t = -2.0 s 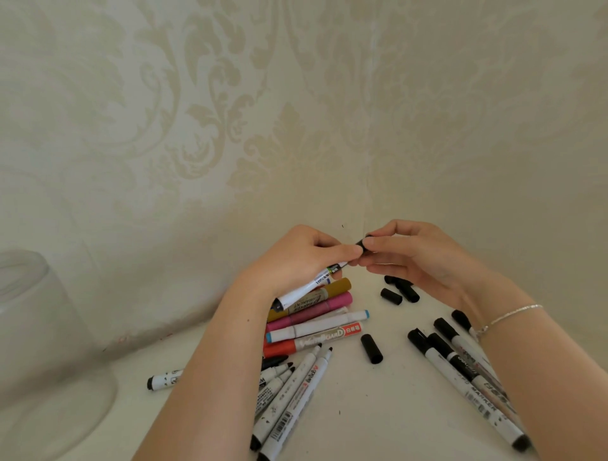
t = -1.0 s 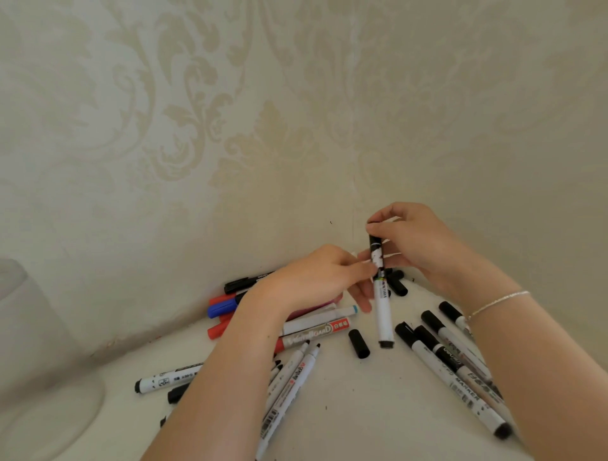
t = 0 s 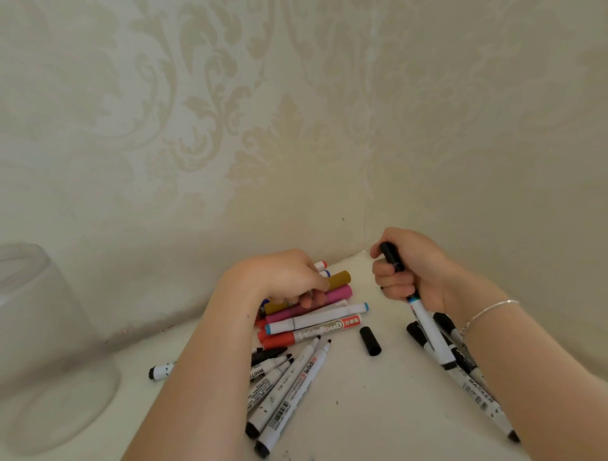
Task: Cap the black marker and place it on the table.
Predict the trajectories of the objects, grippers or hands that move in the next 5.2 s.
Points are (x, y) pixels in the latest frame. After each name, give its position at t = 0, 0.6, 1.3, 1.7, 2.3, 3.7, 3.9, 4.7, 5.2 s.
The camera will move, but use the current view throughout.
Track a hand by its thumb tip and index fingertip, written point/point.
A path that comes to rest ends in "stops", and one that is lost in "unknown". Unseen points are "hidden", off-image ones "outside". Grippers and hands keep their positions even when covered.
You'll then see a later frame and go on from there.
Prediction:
white marker with black label band: (425, 317) (428, 371) (441, 371) stops
black marker cap: (390, 254) (382, 305) hidden hidden hidden hidden hidden hidden hidden
all-black marker: (263, 355) (263, 355) (263, 355) (263, 355) (242, 367) (197, 300) (201, 302) (200, 308) (232, 307)
black marker cap: (371, 340) (371, 340) (392, 338) (356, 319) (294, 286) (284, 261) (283, 260) (255, 283) (271, 288)
left hand: (327, 283)/(322, 303) (344, 310)/(341, 314) (290, 309)/(296, 307) (246, 334)/(258, 324) (266, 352)/(269, 350) (240, 298)/(238, 291) (243, 302)/(241, 295) (249, 294)/(259, 271) (268, 294)/(271, 274)
right hand: (379, 249)/(379, 254) (378, 321)/(377, 302) (375, 340)/(371, 310) (349, 300)/(348, 295) (299, 292)/(286, 286) (286, 268)/(284, 255) (291, 260)/(279, 251) (266, 274)/(258, 268) (265, 283)/(267, 279)

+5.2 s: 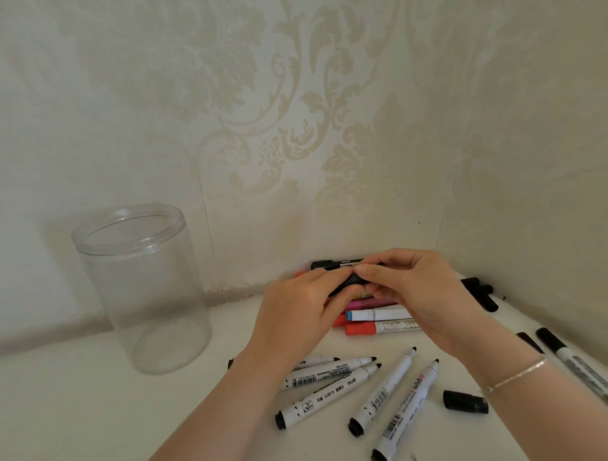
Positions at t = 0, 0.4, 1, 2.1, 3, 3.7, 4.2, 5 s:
all-black marker: (342, 284) (349, 274) (351, 277) (574, 379) outside outside outside hidden
black marker cap: (364, 275) (366, 267) (378, 262) hidden hidden hidden hidden hidden
white marker with black tip: (383, 391) (383, 391) (383, 391) (383, 391) (383, 391) (386, 393) (437, 277) (418, 257)
black marker cap: hidden hidden hidden hidden (469, 250) (469, 248) (491, 197) (455, 223)
left hand: (361, 280)/(361, 263) (363, 272)/(363, 254) (365, 278)/(360, 247) (408, 332)/(396, 330) (384, 311)/(383, 313) (422, 369)/(400, 361) (437, 248)/(439, 259) (447, 232)/(440, 245)
right hand: (355, 270)/(355, 267) (361, 257)/(357, 265) (351, 272)/(350, 268) (551, 336)/(538, 321) (474, 254)/(444, 236) (479, 244)/(463, 234) (499, 197)/(497, 186) (463, 213)/(460, 215)

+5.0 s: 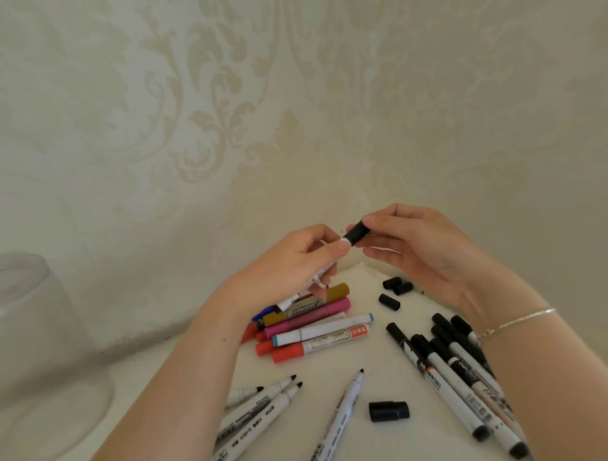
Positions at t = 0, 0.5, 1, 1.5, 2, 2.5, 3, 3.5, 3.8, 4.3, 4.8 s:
white marker with black tip: (313, 276) (335, 251) (348, 256) (466, 335) (456, 351) hidden hidden hidden hidden hidden hidden
black marker cap: (356, 233) (355, 237) (369, 236) (430, 282) hidden hidden hidden hidden hidden hidden hidden
white marker with black tip and red print: (338, 421) (338, 421) (338, 421) (338, 421) (329, 423) (324, 397) (317, 333) (306, 270) (304, 277) (312, 270) (320, 258)
black marker cap: (389, 301) (389, 301) (389, 301) (389, 301) (389, 301) (388, 300) (361, 259) (369, 239) (366, 234) (356, 247) (349, 244)
left hand: (350, 242)/(347, 255) (353, 240)/(345, 253) (364, 245)/(352, 255) (375, 400)/(345, 395) (354, 393)/(336, 390) (344, 365)/(330, 364) (343, 300)/(338, 313) (333, 249)/(321, 276) (342, 250)/(328, 281) (342, 254)/(332, 280) (344, 250)/(336, 270)
right hand: (362, 222)/(359, 224) (359, 228)/(359, 231) (355, 238)/(367, 229) (424, 280)/(413, 276) (425, 328)/(409, 303) (395, 293)/(383, 281) (362, 271)/(361, 258) (368, 238)/(350, 233) (363, 233)/(363, 224) (358, 250)/(346, 239) (354, 245)/(349, 236)

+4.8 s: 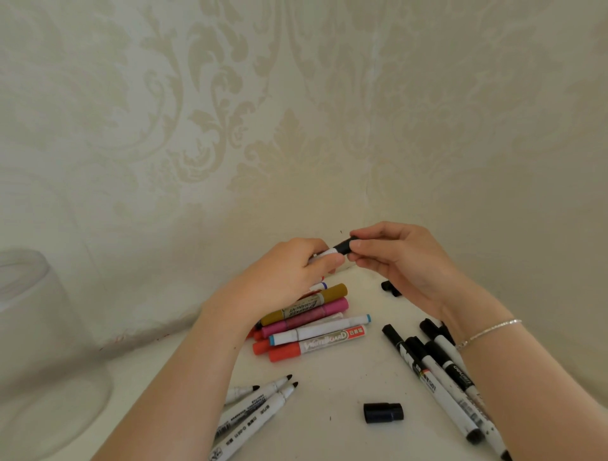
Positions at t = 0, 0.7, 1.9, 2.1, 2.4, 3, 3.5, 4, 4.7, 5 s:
wide black marker cap: (383, 413) (383, 413) (325, 267) (330, 286) (320, 294) (335, 255) (314, 262) (326, 249) (329, 251) (337, 250)
white marker with black tip and red print: (318, 259) (390, 308) hidden hidden hidden hidden hidden hidden hidden hidden
black marker cap: (347, 245) (394, 251) hidden hidden hidden hidden hidden hidden hidden hidden
white marker with black tip: (247, 408) (247, 408) (247, 408) (247, 408) (226, 431) (267, 304) (253, 301) (271, 281) (291, 269) (291, 272)
left hand: (342, 251)/(334, 271) (381, 298)/(355, 324) (354, 285)/(319, 281) (309, 353)/(293, 344) (283, 393)/(274, 383) (310, 275)/(314, 273) (311, 274)/(311, 271) (319, 253)/(322, 263) (330, 252)/(333, 271) (332, 257)/(333, 269)
right hand: (352, 247)/(347, 238) (393, 244)/(384, 241) (325, 273)/(315, 279) (320, 283)/(320, 283) (308, 285)/(309, 287) (334, 251)/(328, 250) (325, 261)/(310, 256) (329, 241)/(320, 238) (330, 235)/(318, 246) (321, 236)/(323, 254)

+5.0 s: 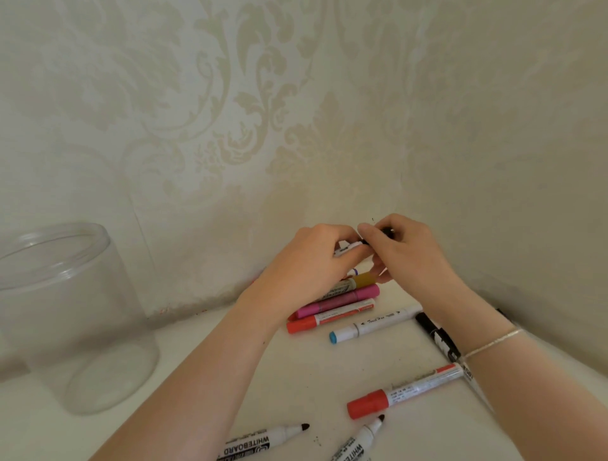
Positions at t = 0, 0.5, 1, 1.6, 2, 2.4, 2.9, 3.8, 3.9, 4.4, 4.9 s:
wide black marker cap: (382, 234) (427, 213) (407, 223) (346, 270) (371, 289) (392, 282) (395, 287) (383, 294) (379, 294) (374, 295) (376, 286)
white marker with black tip: (342, 251) (340, 265) (286, 395) (253, 435) (265, 363) (300, 303) (314, 313) (319, 322) (315, 323) (319, 324) (325, 315)
white whiteboard marker with black tip: (242, 445) (242, 445) (242, 445) outside (272, 428) (311, 332) (323, 341) (328, 350) (325, 352) (324, 356) (331, 347)
left hand: (372, 241)/(371, 253) (367, 239)/(374, 261) outside/(307, 406) outside/(291, 437) (310, 380)/(301, 364) (342, 306)/(346, 305) (356, 315)/(361, 315) (370, 306)/(372, 314) (369, 307)/(369, 319) (366, 307)/(358, 329) (368, 298)/(366, 312)
right hand: (361, 221)/(361, 239) (410, 194)/(425, 216) (390, 198)/(394, 220) (321, 261)/(331, 280) (343, 277)/(357, 285) (376, 262)/(405, 269) (382, 267)/(401, 270) (389, 286)/(388, 285) (385, 284)/(384, 285) (372, 286)/(379, 291) (371, 287)/(376, 279)

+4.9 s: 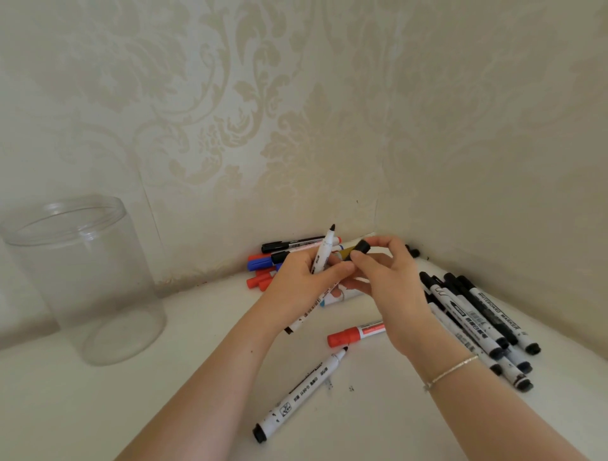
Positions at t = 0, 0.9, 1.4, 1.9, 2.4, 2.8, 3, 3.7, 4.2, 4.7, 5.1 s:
white marker with black tip: (315, 268) (326, 269) (324, 270) (323, 268) (318, 261) (319, 261) (319, 264) (308, 254) (481, 273) (496, 314) hidden
white whiteboard marker with black tip: (321, 297) (470, 319) hidden hidden hidden hidden hidden hidden hidden hidden hidden
white whiteboard marker with black tip: (300, 394) (300, 394) (300, 394) (300, 394) (300, 394) (300, 394) (300, 394) (300, 394) (300, 394) (304, 382) (321, 311)
black marker cap: (412, 254) (412, 254) (405, 252) (394, 230) (344, 222) (338, 230) (336, 238) (316, 219) (449, 226) hidden hidden
left hand: (352, 259)/(350, 272) (335, 252)/(351, 253) (334, 253)/(350, 255) (333, 243)/(349, 255) (329, 242)/(342, 253) (330, 242)/(342, 254) (331, 243)/(345, 251) (311, 232)/(325, 247) (354, 323)/(324, 333) (345, 373)/(336, 363) (336, 287)/(347, 291)
right hand: (355, 250)/(359, 244) (439, 268)/(432, 259) (415, 252)/(406, 248) (394, 230)/(397, 227) (339, 216)/(335, 223) (332, 223)/(327, 232) (328, 230)/(321, 236) (305, 221)/(297, 223) (443, 233)/(446, 222) (447, 275)/(446, 267) (412, 254)/(393, 244)

